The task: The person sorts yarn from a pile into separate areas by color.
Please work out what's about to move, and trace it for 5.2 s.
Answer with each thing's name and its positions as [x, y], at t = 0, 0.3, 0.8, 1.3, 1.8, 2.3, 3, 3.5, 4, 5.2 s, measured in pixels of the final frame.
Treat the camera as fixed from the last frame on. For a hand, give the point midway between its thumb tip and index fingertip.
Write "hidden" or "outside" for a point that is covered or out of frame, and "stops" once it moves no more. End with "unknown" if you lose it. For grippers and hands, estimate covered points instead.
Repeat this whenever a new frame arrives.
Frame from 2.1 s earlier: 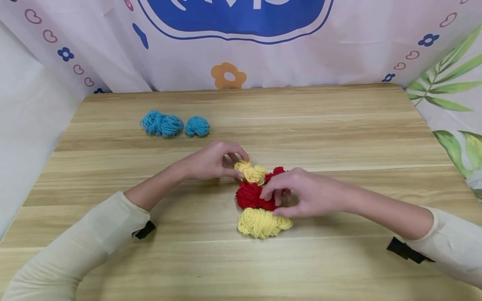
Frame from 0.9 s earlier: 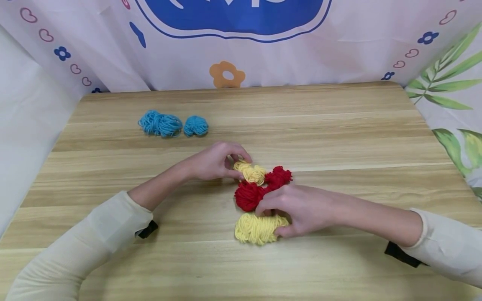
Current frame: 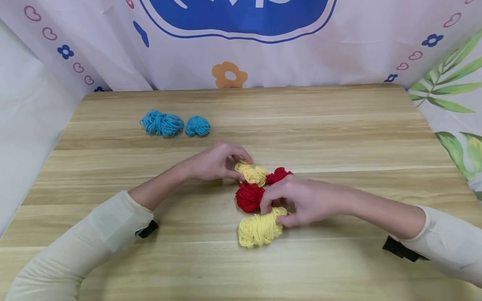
large yellow yarn bundle: [261, 229] [262, 220] [266, 208] [271, 196] [276, 183] [277, 172] [275, 155] [275, 147] [274, 142] [272, 135]
right hand: [264, 221] [268, 211] [274, 198] [279, 186] [284, 173] [286, 164] [282, 149] [282, 141] [281, 137] [278, 131]

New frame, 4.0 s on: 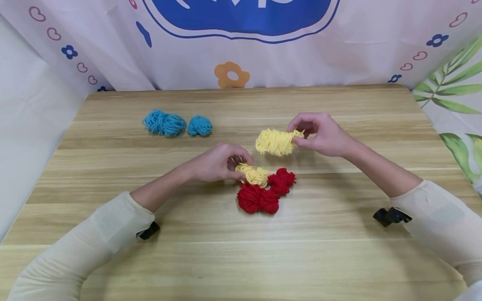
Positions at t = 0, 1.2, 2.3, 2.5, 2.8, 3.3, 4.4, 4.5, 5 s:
large yellow yarn bundle: [276, 142] [274, 135] [270, 126] [269, 122] [268, 119] [268, 116] [265, 107] stops
small yellow yarn bundle: [254, 175] [255, 174] [255, 173] [255, 173] [255, 173] [256, 170] [255, 163] [255, 163] [253, 156]
left hand: [242, 173] [242, 171] [242, 170] [242, 170] [242, 169] [242, 167] [241, 159] [241, 159] [238, 153]
right hand: [283, 138] [280, 131] [275, 123] [274, 120] [273, 116] [273, 113] [270, 104] stops

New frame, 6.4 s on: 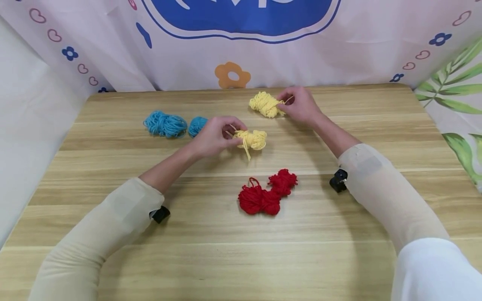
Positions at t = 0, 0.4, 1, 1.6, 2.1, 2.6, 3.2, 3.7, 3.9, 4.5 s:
small yellow yarn bundle: [253, 140] [254, 134] [253, 128] [254, 125] [254, 123] [254, 122] [255, 119] stops
left hand: [238, 137] [239, 133] [239, 127] [239, 124] [239, 121] [239, 120] [240, 117] [241, 113] stops
right hand: [272, 104] [272, 105] [276, 104] [275, 110] [277, 111] [278, 113] stops

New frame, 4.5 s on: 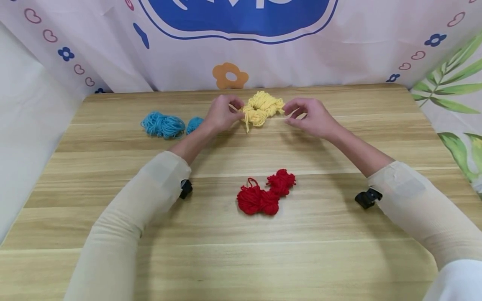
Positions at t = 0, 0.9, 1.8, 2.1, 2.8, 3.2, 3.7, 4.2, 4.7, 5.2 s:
left hand: [237, 111] [230, 112] [228, 115] [228, 119] [229, 125] [231, 129] [235, 133] [237, 134] [238, 136] [241, 139]
right hand: [278, 117] [278, 124] [279, 138] [276, 144] [273, 153] [272, 161] [271, 175] [274, 183] [277, 181] [280, 173]

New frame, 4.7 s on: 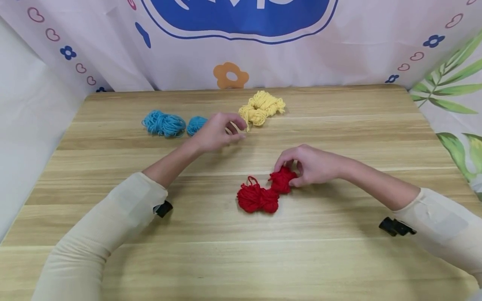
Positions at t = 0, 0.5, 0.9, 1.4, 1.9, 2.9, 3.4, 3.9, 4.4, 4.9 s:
small red yarn bundle: [283, 180] [286, 173] [289, 165] [293, 155] [298, 148] [309, 136] [314, 132] [321, 125] [325, 124] [326, 122]
left hand: [239, 135] [241, 138] [245, 142] [246, 145] [248, 148] [253, 160] [255, 171] [257, 181] [256, 187] [254, 193]
right hand: [277, 180] [280, 172] [284, 165] [288, 155] [292, 148] [305, 136] [309, 132] [315, 125] [320, 123] [321, 122]

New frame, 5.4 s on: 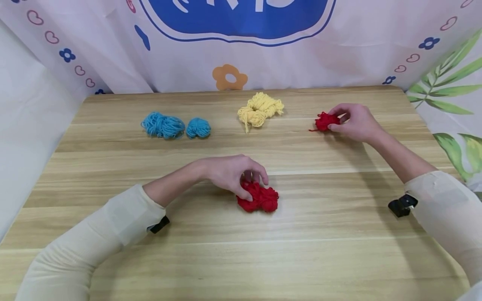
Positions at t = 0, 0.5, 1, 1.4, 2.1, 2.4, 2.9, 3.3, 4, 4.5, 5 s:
large red yarn bundle: [258, 198] [258, 198] [258, 195] [262, 188] [269, 175] [272, 171] [277, 166] [283, 158] [290, 150] [293, 147] [294, 147]
left hand: [252, 194] [249, 195] [248, 191] [252, 185] [259, 172] [263, 168] [266, 162] [272, 155] [279, 147] [283, 145] [283, 145]
right hand: [321, 122] [323, 122] [321, 125] [319, 126] [322, 123] [323, 123] [325, 122] [326, 123] [329, 123] [332, 124] [336, 124]

